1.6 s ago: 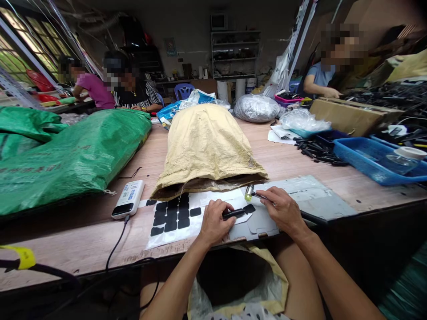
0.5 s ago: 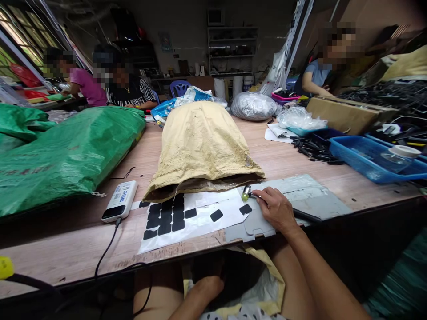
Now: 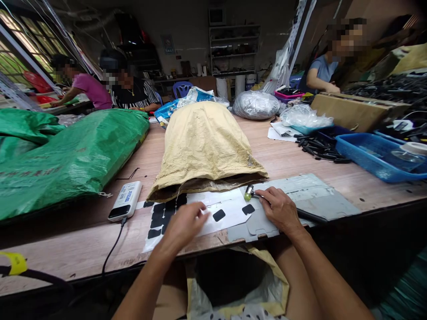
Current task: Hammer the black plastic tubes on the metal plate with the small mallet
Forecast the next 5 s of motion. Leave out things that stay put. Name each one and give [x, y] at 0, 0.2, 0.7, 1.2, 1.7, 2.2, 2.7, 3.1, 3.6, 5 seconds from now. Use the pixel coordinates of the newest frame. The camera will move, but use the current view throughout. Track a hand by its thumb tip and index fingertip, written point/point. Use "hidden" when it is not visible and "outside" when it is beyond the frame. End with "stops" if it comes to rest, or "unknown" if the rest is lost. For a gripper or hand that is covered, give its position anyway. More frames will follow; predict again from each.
small mallet with yellow-green tip: [252, 194] [252, 193] [252, 193] [252, 193] [252, 193] [253, 191] [242, 203] [230, 208] [248, 194] [248, 195]
black plastic tube: hidden hidden hidden [211, 196] [230, 211] [231, 211] [230, 212] [225, 213] [231, 212] [230, 272]
left hand: [207, 213]/[206, 213] [185, 188]/[180, 188] [199, 179]/[202, 177] [215, 200]/[214, 187] [232, 217]/[232, 207] [233, 215]/[235, 210] [231, 216]/[234, 210] [232, 216]/[231, 207] [229, 219]/[230, 205] [231, 281]/[233, 271]
right hand: [262, 198]/[256, 192] [262, 198]/[256, 192] [262, 198]/[256, 192] [262, 198]/[256, 193] [262, 197]/[256, 192] [265, 200]/[256, 190] [257, 212]/[245, 203] [248, 214]/[236, 207] [259, 199]/[253, 194] [259, 200]/[253, 195]

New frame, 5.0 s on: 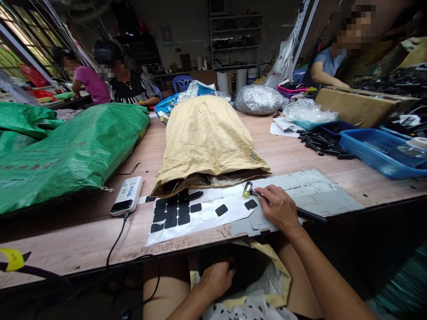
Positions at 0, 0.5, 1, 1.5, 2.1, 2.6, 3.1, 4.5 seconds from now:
small mallet with yellow-green tip: [251, 190] [251, 190] [251, 190] [251, 189] [249, 201] [249, 196] [254, 188] [254, 188]
black plastic tube: [193, 196] [193, 196] [194, 194] [240, 210] [235, 210] [237, 208] [237, 209] hidden
left hand: [233, 274]/[235, 264] [212, 218]/[215, 212] [196, 196]/[196, 193] [240, 213]/[239, 208] [238, 213]/[238, 208] [237, 213]/[238, 208] [238, 213]/[238, 207] [211, 181]/[208, 187]
right hand: [262, 196]/[256, 190] [261, 196]/[256, 190] [261, 196]/[256, 191] [261, 195]/[256, 189] [265, 211]/[253, 200] [261, 205]/[251, 195] [265, 194]/[259, 189] [265, 194]/[259, 188]

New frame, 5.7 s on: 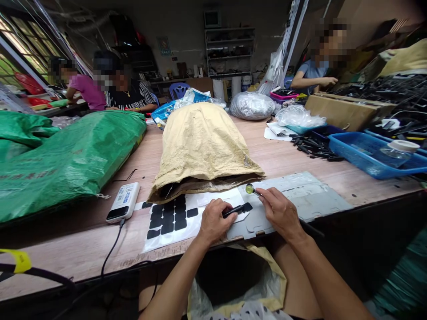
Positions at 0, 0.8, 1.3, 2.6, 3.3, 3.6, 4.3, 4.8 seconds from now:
small mallet with yellow-green tip: [252, 190] [239, 208] [249, 192] stops
black plastic tube: hidden hidden hidden hidden hidden hidden [234, 190] [233, 208]
left hand: [234, 214]/[233, 212] [232, 215]/[234, 211] [229, 218]/[232, 211] [238, 295]/[240, 282] [239, 171]/[241, 168] [243, 175]/[240, 170] [235, 194]/[234, 192] [234, 212]/[233, 208]
right hand: [262, 198]/[255, 189] [253, 215]/[242, 205] [259, 196]/[253, 191] [258, 196]/[252, 191] [258, 196]/[252, 191] [258, 196]/[252, 191] [258, 196]/[253, 190] [262, 196]/[254, 188]

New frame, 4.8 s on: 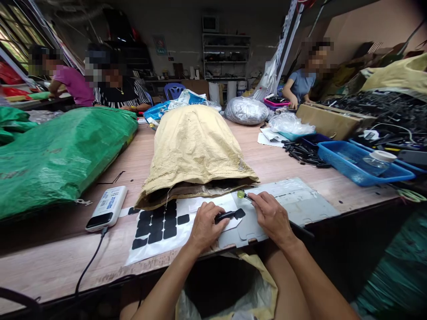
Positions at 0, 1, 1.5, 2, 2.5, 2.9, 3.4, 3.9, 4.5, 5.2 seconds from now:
small mallet with yellow-green tip: [244, 196] [242, 202] [230, 209] [241, 199] [241, 199] [240, 199] [241, 199] [241, 200] [241, 200] [239, 203]
black plastic tube: [225, 215] [225, 216] [222, 215] [225, 216] [227, 218] [235, 295] hidden hidden hidden hidden
left hand: [227, 219]/[226, 215] [226, 219]/[226, 215] [226, 219]/[225, 215] [225, 220]/[225, 215] [229, 224]/[229, 220] [233, 305]/[236, 292] [236, 316]/[240, 302] [226, 186]/[226, 184] [223, 213]/[222, 210] [224, 219]/[224, 215]
right hand: [255, 202]/[247, 194] [255, 216]/[245, 203] [247, 221]/[233, 210] [254, 206]/[247, 198] [252, 206]/[245, 200] [251, 206]/[246, 200] [251, 206]/[246, 200] [251, 206]/[246, 199] [251, 206]/[247, 199] [251, 218]/[241, 204]

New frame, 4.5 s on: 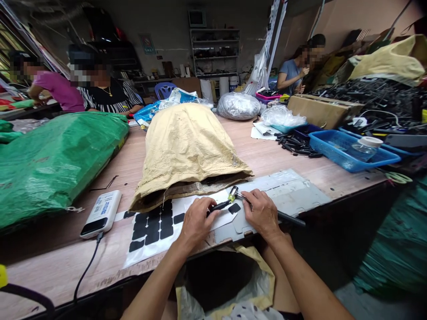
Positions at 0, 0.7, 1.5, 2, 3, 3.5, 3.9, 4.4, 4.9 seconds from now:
black plastic tube: hidden hidden hidden hidden hidden hidden hidden [188, 191] [221, 206]
left hand: [218, 209]/[217, 206] [219, 215]/[219, 211] [218, 216]/[218, 211] [218, 214]/[219, 211] [218, 278]/[221, 265] [208, 214]/[210, 219] [188, 180]/[193, 176] [188, 193]/[191, 185] [222, 209]/[221, 205]
right hand: [245, 200]/[241, 194] [245, 212]/[234, 199] [245, 201]/[237, 193] [246, 198]/[240, 192] stops

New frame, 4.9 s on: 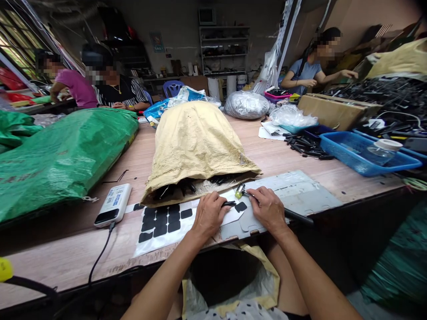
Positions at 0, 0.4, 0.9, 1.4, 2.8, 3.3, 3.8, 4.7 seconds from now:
small mallet with yellow-green tip: [242, 191] [245, 187] [236, 197] [229, 202] [244, 191] stops
left hand: [228, 206]/[227, 203] [226, 208]/[227, 203] [227, 209]/[229, 204] [226, 209]/[225, 199] [229, 286]/[232, 276] [237, 295]/[244, 283] [189, 193]/[196, 190] [228, 213]/[229, 208]
right hand: [252, 197]/[248, 192] [256, 194]/[249, 185] [248, 209]/[238, 198] [241, 210]/[231, 201] [253, 197]/[249, 192] stops

